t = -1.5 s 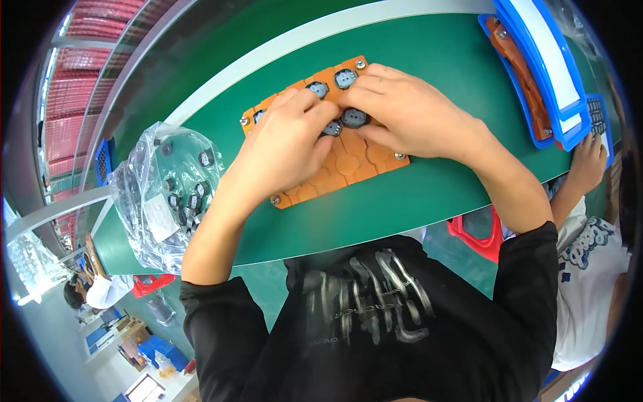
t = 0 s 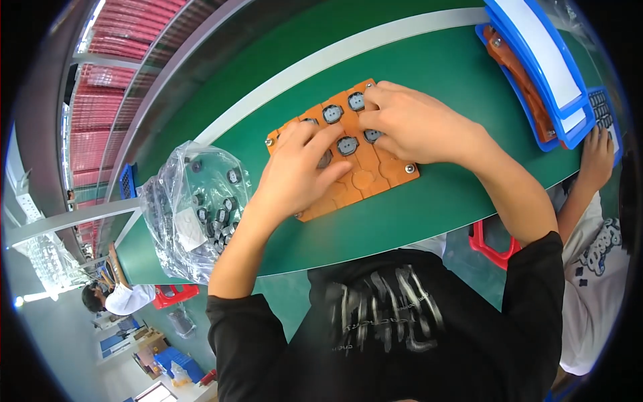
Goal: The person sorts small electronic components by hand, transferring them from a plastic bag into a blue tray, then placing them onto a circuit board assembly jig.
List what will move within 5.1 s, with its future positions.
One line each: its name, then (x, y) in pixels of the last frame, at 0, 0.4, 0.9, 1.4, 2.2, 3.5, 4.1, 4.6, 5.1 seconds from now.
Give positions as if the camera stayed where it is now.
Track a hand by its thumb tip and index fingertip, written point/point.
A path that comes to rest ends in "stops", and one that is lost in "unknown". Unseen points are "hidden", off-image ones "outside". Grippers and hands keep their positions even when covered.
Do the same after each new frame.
left hand: (336, 164)/(337, 142) (320, 171)/(323, 152) (322, 173)/(323, 157) (323, 170)/(330, 156) (236, 200)/(220, 187) (299, 179)/(299, 160) (241, 183)/(231, 174) (311, 213)/(311, 195) (313, 214)/(313, 196)
right hand: (383, 135)/(376, 128) (381, 136)/(372, 128) (378, 146)/(374, 138) (375, 148)/(370, 134) (376, 149)/(371, 137) (390, 75)/(384, 63) stops

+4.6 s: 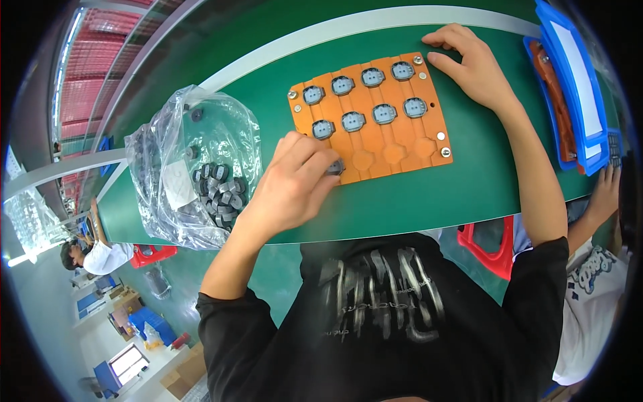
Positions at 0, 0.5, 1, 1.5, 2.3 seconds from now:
left hand: (328, 180)/(334, 160) (330, 181)/(337, 162) (285, 144)/(280, 123) (229, 142)/(225, 136) (354, 174)/(371, 149)
right hand: (435, 54)/(429, 40) (436, 58)/(430, 42) (439, 59)/(435, 42) (422, 72)/(419, 57) (433, 57)/(427, 41)

